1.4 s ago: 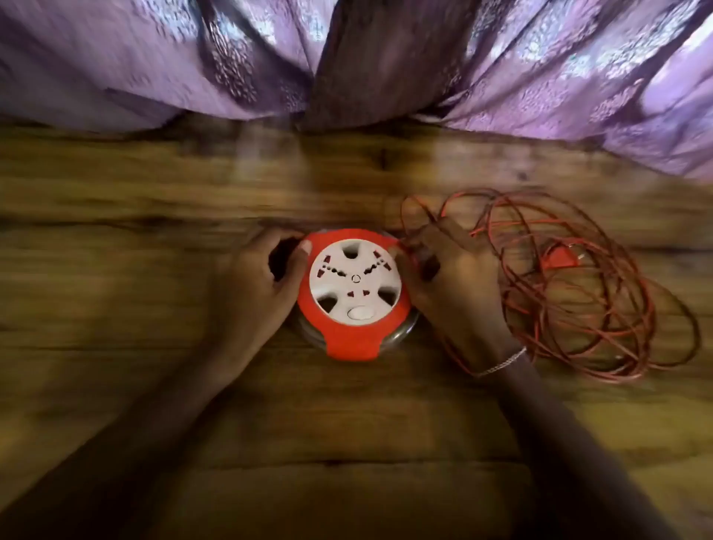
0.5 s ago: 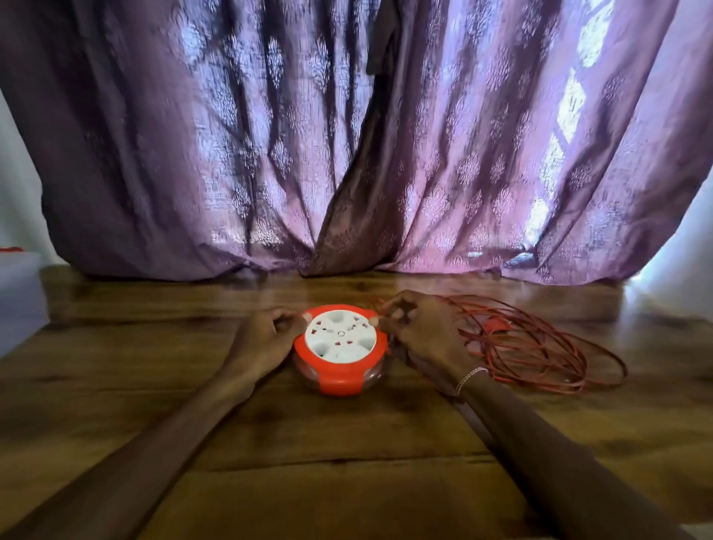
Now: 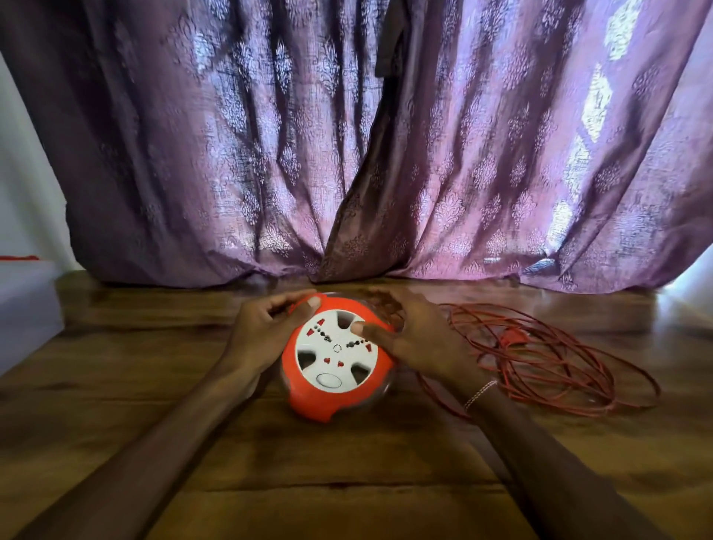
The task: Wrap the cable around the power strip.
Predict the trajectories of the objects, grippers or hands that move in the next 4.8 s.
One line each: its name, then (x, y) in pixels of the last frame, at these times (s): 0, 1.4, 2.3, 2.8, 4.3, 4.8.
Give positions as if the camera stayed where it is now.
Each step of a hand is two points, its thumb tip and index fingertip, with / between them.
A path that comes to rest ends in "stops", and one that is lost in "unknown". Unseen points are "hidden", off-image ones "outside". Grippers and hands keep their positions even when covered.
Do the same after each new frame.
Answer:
round orange and white power strip reel: (336, 354) (327, 295) (304, 291) (300, 292) (321, 318) (312, 320)
left hand: (318, 303)/(318, 295) (288, 275)/(295, 285) (259, 275)/(270, 285) (262, 271)/(265, 275) (294, 291)/(288, 290) (286, 304)/(288, 284)
right hand: (353, 328)/(362, 295) (376, 283)/(369, 297) (334, 300)/(322, 271) (292, 314)/(293, 262) (297, 319)/(335, 296) (296, 318)/(325, 294)

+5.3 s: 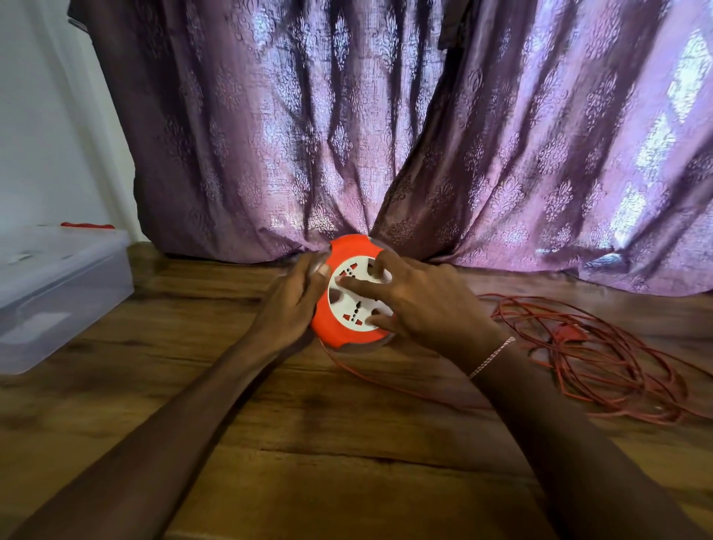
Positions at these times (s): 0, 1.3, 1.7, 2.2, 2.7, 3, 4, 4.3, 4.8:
round orange and white power strip reel: (356, 292) (362, 278) (375, 280) (366, 282) (362, 274) (367, 283) (371, 277) (372, 272) (358, 264)
orange cable with plug: (585, 356) (590, 358) (592, 359) (591, 359) (594, 360) (591, 359) (599, 359) stops
left hand: (324, 264)/(331, 251) (323, 257)/(323, 240) (337, 263)/(335, 245) (327, 260)/(327, 244) (326, 257)/(323, 238) (328, 262)/(328, 245) (327, 256)/(326, 236) (329, 257)/(327, 236) (316, 252)/(311, 231)
right hand: (369, 322)/(343, 276) (367, 313)/(345, 263) (361, 259)/(395, 268) (363, 312)/(352, 261) (358, 279)/(386, 256) (358, 307)/(345, 255) (374, 295)/(353, 250) (355, 282)/(379, 240) (360, 294)/(355, 245)

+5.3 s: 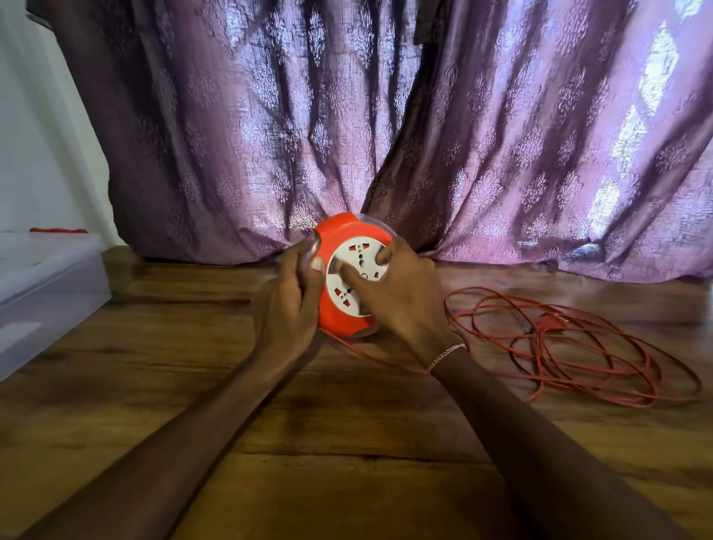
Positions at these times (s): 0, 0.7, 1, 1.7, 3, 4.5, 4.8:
round orange and white power strip reel: (356, 275) (339, 261) (320, 248) (332, 261) (355, 273) stops
left hand: (315, 259)/(311, 238) (291, 250)/(289, 231) (265, 240)/(267, 226) (286, 243)/(287, 227) (311, 255)/(311, 235) stops
right hand: (338, 264)/(376, 260) (320, 326)/(323, 325) (360, 366)/(357, 344) (349, 285)/(336, 246) (353, 305)/(340, 253) (333, 284)/(359, 243) (342, 252)/(377, 264)

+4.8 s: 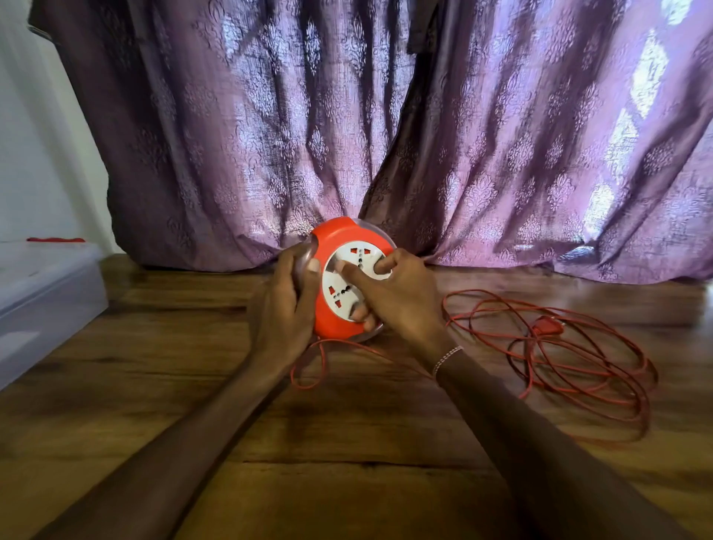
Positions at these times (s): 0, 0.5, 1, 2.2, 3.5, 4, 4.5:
round orange and white power strip reel: (353, 279) (330, 267) (307, 256) (356, 279) (335, 273) (355, 284) (347, 282)
left hand: (310, 261)/(309, 241) (284, 253)/(282, 234) (256, 244)/(255, 227) (313, 264)/(311, 245) (291, 257)/(290, 241) (315, 266)/(313, 246) (304, 261)/(304, 245)
right hand: (339, 259)/(374, 270) (348, 335)/(344, 333) (401, 382)/(393, 375) (339, 260)/(377, 268) (335, 302)/(322, 251) (344, 264)/(376, 274) (345, 308)/(330, 263)

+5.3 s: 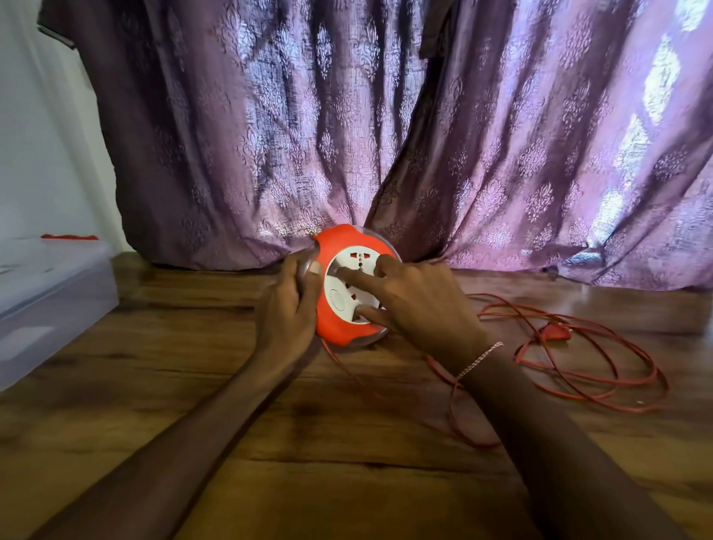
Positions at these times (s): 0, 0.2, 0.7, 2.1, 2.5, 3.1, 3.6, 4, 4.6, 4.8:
round orange and white power strip reel: (356, 286) (362, 289) (349, 277) (358, 280) (363, 279) (356, 276) (365, 286) (349, 272) (319, 252) (320, 252)
left hand: (311, 263)/(313, 245) (319, 267)/(320, 249) (304, 257)/(307, 239) (315, 260)/(316, 243) (322, 264)/(322, 243) (315, 256)/(315, 239) (341, 268)/(335, 245) (309, 256)/(308, 245) (267, 244)/(264, 227) (268, 244)/(265, 228)
right hand: (356, 312)/(338, 267) (342, 306)/(363, 259) (355, 301)/(351, 256) (353, 304)/(344, 254) (349, 257)/(383, 266) (359, 297)/(340, 253) (348, 280)/(386, 274) (332, 303)/(346, 284) (354, 376)/(355, 350) (367, 373)/(377, 346)

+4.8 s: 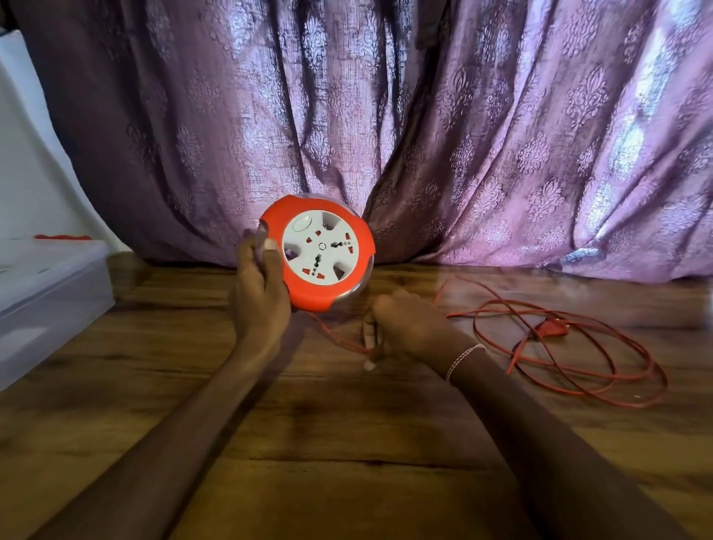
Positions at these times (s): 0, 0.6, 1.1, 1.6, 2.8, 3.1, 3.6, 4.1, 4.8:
round orange and white power strip reel: (317, 251) (333, 263) (352, 279) (355, 278) (343, 272) (355, 285) (355, 282) (359, 290) (350, 285)
left hand: (265, 243)/(261, 227) (285, 248)/(287, 239) (312, 257)/(312, 243) (313, 259)/(311, 242) (296, 254)/(297, 238) (310, 261)/(315, 247) (310, 259)/(314, 244) (316, 263)/(320, 248) (308, 259)/(312, 248)
right hand: (366, 372)/(375, 344) (353, 279)/(348, 254) (351, 304)/(335, 259) (347, 264)/(382, 266) (348, 298)/(340, 250) (352, 313)/(335, 262) (344, 286)/(373, 256) (353, 320)/(347, 268) (357, 310)/(328, 269)

